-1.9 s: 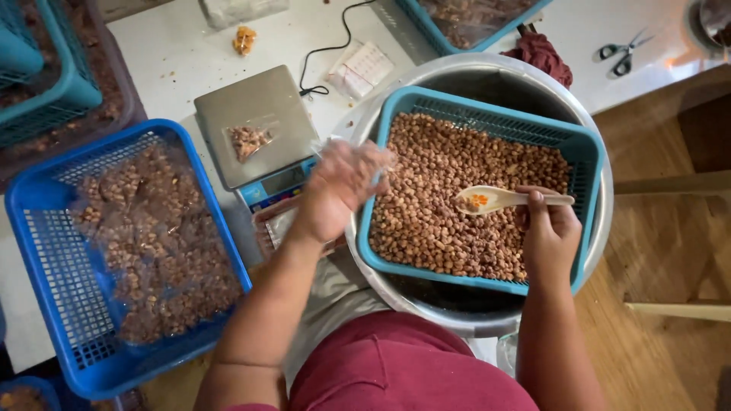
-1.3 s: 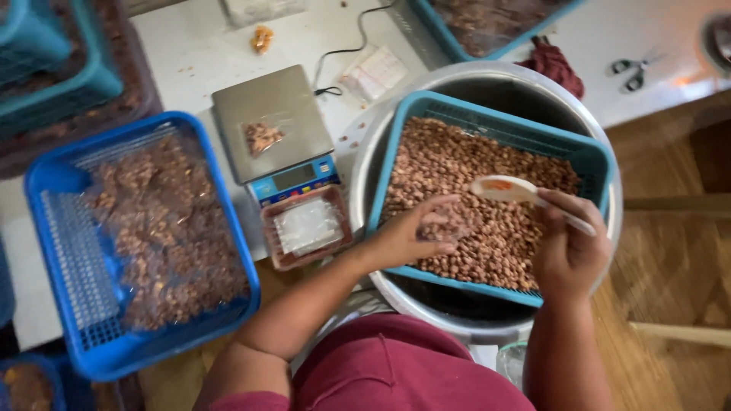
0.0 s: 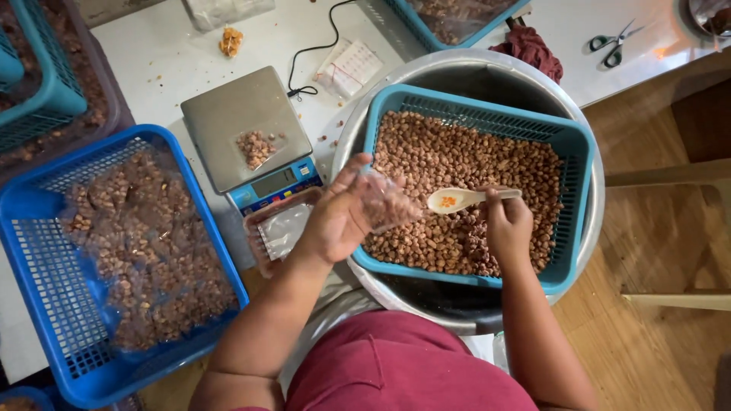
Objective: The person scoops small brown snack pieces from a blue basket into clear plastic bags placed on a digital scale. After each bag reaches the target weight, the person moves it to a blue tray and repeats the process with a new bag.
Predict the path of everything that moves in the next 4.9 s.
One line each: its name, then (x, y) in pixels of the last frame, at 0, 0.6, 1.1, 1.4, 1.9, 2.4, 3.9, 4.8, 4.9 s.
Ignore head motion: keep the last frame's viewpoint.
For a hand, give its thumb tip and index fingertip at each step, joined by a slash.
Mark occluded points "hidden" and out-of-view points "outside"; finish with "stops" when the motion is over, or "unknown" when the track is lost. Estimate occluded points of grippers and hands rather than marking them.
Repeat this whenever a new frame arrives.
white plastic spoon with orange flower print: (468, 198) (488, 191) (509, 185) (495, 193) (473, 193) (495, 185) (556, 214) (483, 198) (488, 193)
small clear plastic snack bag: (258, 148) (258, 148) (258, 148) (258, 148) (333, 169) (422, 218) (216, 182) hidden hidden
small clear plastic snack bag: (386, 201) (420, 226) (346, 169) (227, 120) (235, 122) (235, 122) hidden hidden hidden
small clear plastic snack bag: hidden hidden hidden hidden hidden hidden hidden (344, 223) (364, 222)
left hand: (359, 175)/(367, 156) (429, 260)/(432, 199) (359, 164)/(367, 166) (273, 130)/(263, 120) (368, 187)/(357, 179) (429, 244)/(439, 199) (225, 178)/(216, 167) (332, 196)/(350, 223) (358, 196)/(368, 226)
right hand: (495, 189)/(481, 193) (523, 183)/(504, 179) (549, 177)/(533, 175) (521, 188)/(513, 183) (498, 184)/(483, 187) (529, 182)/(515, 179) (592, 211)/(580, 208) (510, 185)/(497, 192) (514, 180)/(498, 186)

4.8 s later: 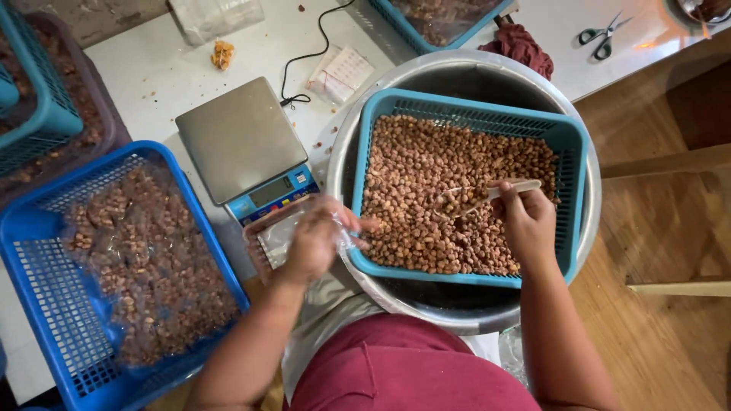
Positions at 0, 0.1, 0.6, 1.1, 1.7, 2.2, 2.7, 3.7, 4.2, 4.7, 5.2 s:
white plastic spoon with orange flower print: (480, 196) (483, 191) (488, 181) (501, 175) (505, 202) (486, 186) (482, 181) (502, 150) (512, 184) (511, 187) (529, 193)
small clear plastic snack bag: (340, 228) (361, 226) (425, 222) (440, 205) (248, 134) (247, 140) (247, 140) (247, 140) (247, 140) (361, 199) (411, 220)
small clear plastic snack bag: hidden hidden hidden hidden hidden hidden (326, 214) (417, 201) (218, 136) (208, 132) (208, 132)
left hand: (328, 202)/(347, 228) (354, 200)/(366, 230) (423, 210)/(429, 215) (442, 221)/(451, 195) (268, 148)/(264, 129) (300, 253)/(298, 234) (326, 197)/(322, 206) (421, 195)/(432, 191) (280, 162)/(265, 148) (357, 181)/(366, 177) (404, 202)/(411, 201)
right hand: (505, 182)/(493, 189) (508, 177)/(494, 184) (516, 169)/(500, 170) (527, 195)/(506, 192) (517, 198)/(503, 201) (509, 175)/(497, 175) (505, 170)/(491, 169) (536, 135)/(520, 137) (542, 175)/(531, 175) (542, 179)/(531, 177) (561, 187)/(551, 186)

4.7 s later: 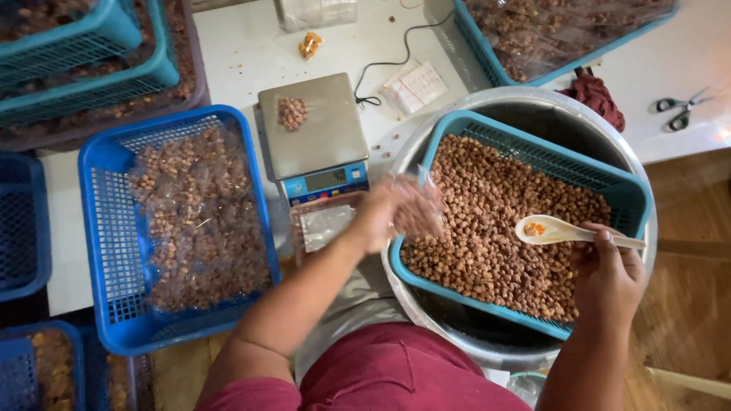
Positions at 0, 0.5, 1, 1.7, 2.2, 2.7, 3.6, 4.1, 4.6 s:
white plastic spoon with orange flower print: (567, 232) (583, 243) (574, 242) (504, 260) (507, 257) (507, 257) (478, 259) (526, 241) (523, 152)
small clear plastic snack bag: (417, 208) (457, 240) (428, 220) (301, 135) (301, 135) (301, 135) (251, 129) (147, 183) hidden
small clear plastic snack bag: (292, 112) (292, 112) (292, 112) (410, 169) (473, 251) (468, 276) (248, 135) (150, 189) hidden
left hand: (416, 190)/(426, 188) (454, 221)/(460, 222) (429, 199)/(441, 211) (396, 155)/(395, 157) (472, 243)/(486, 226) (463, 237)/(483, 247) (238, 121)/(238, 115) (152, 180)/(141, 182) (326, 247)/(334, 225)
right hand: (602, 232)/(589, 227) (618, 244)/(608, 241) (608, 244)/(595, 239) (516, 276)/(507, 257) outside unknown

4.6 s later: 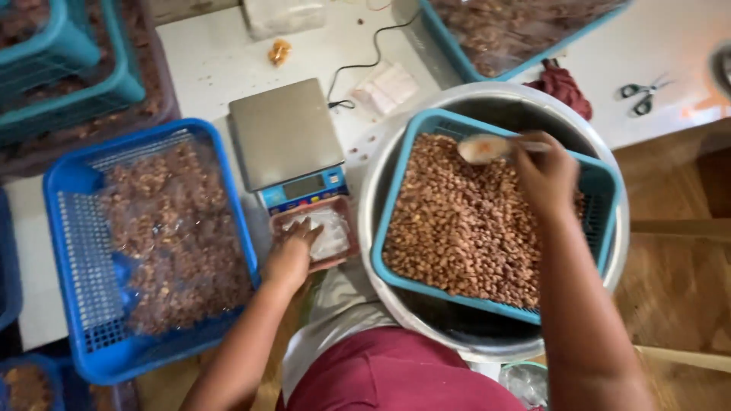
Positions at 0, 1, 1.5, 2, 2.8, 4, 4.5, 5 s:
white plastic spoon with orange flower print: (500, 147) (509, 204) (536, 181) (532, 174) (499, 210) (510, 203) (509, 193) (533, 196)
small clear plastic snack bag: hidden (413, 219) (450, 213) (467, 215) (298, 139) stops
small clear plastic snack bag: hidden hidden hidden hidden hidden (440, 220) (456, 219) (359, 158)
left hand: (312, 257)/(319, 234) (410, 207)/(429, 204) (451, 229)/(452, 215) (465, 239)/(467, 208) (338, 215)/(329, 223) (446, 225)/(445, 222) (460, 241)/(459, 218) (365, 159)/(374, 159)
right hand: (510, 150)/(512, 145) (529, 191)/(521, 190) (564, 173)/(551, 172) (565, 166)/(552, 163) (513, 203)/(509, 200) (534, 195)/(524, 191) (529, 198)/(519, 195) (560, 191)/(554, 193)

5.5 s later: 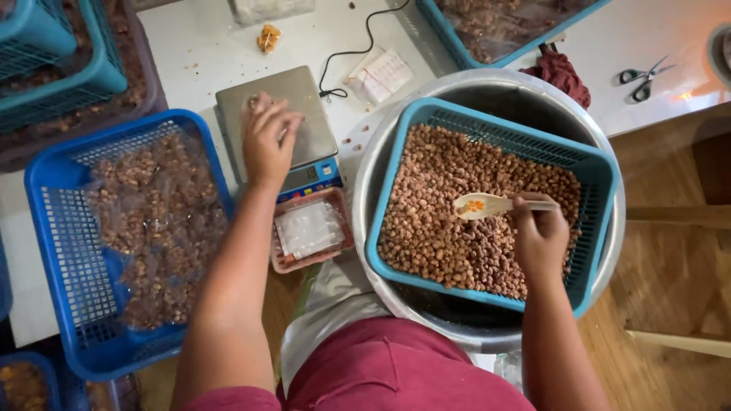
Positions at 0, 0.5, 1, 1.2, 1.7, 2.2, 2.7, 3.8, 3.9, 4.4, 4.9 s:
white plastic spoon with orange flower print: (497, 205) (511, 199) (516, 201) (513, 203) (529, 205) (540, 211) (541, 210) (519, 204) (518, 203) (523, 198) (534, 212)
small clear plastic snack bag: (355, 173) (437, 225) (311, 156) (297, 150) (261, 137) (261, 137) (261, 137) (309, 156) (350, 168) (437, 226) (320, 217)
small clear plastic snack bag: (258, 107) (256, 109) (256, 109) (256, 109) (402, 182) (434, 209) (437, 227) (255, 108) stops
left hand: (300, 121)/(298, 118) (438, 253)/(445, 198) (323, 153)/(327, 145) (285, 137)/(273, 104) (388, 162)/(399, 168) (433, 205)/(440, 190) (435, 211)/(458, 202) (307, 148)/(303, 141) (365, 183)/(357, 162) (436, 259)/(446, 198) (286, 148)/(294, 133)
right hand: (521, 200)/(514, 195) (541, 197)/(533, 194) (546, 200)/(541, 198) (544, 201)/(538, 200) (559, 206)/(552, 205) (572, 211)/(566, 211) (573, 211)/(567, 209) (549, 205)/(541, 202) (549, 203)/(540, 200) (555, 195)/(548, 195) (567, 208)/(561, 205)

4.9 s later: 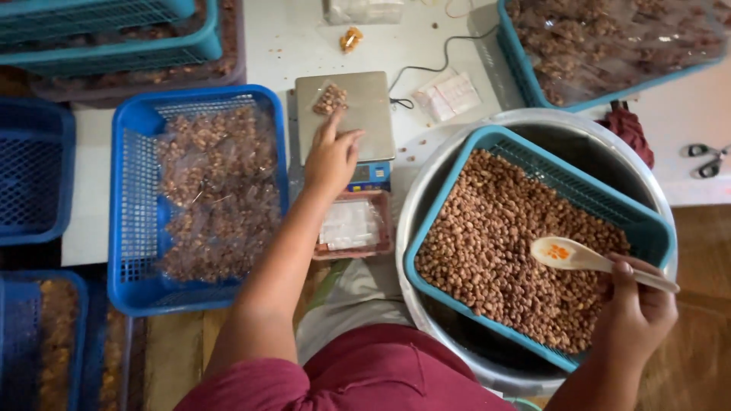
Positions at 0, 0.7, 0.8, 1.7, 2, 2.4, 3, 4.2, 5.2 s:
white plastic spoon with orange flower print: (586, 258) (575, 242) (575, 239) (538, 233) (543, 230) (549, 229) (577, 223) (535, 233) (543, 226)
small clear plastic snack bag: (372, 213) (246, 175) hidden hidden hidden hidden hidden hidden hidden
small clear plastic snack bag: (331, 99) (240, 170) hidden hidden hidden hidden hidden hidden hidden
small clear plastic snack bag: hidden hidden hidden (366, 208) (430, 239) (477, 242) (505, 243) (347, 117) (347, 117)
small clear plastic snack bag: hidden hidden hidden hidden hidden hidden hidden (347, 220) (439, 230)
left hand: (352, 142)/(363, 130) (262, 170)/(247, 167) (256, 171)/(256, 169) (360, 191)/(372, 196) (436, 216)/(440, 239) (480, 248)/(478, 245) (505, 267)/(511, 242) (350, 246)/(350, 216) (437, 215)/(457, 213)
right hand: (623, 262)/(617, 258) (608, 243)/(604, 243) (605, 235)/(601, 238) (547, 230)/(542, 230) (566, 224)/(556, 221) (575, 225)/(568, 222) (600, 245)/(586, 239) (557, 228)/(549, 226) (564, 221)/(554, 220)

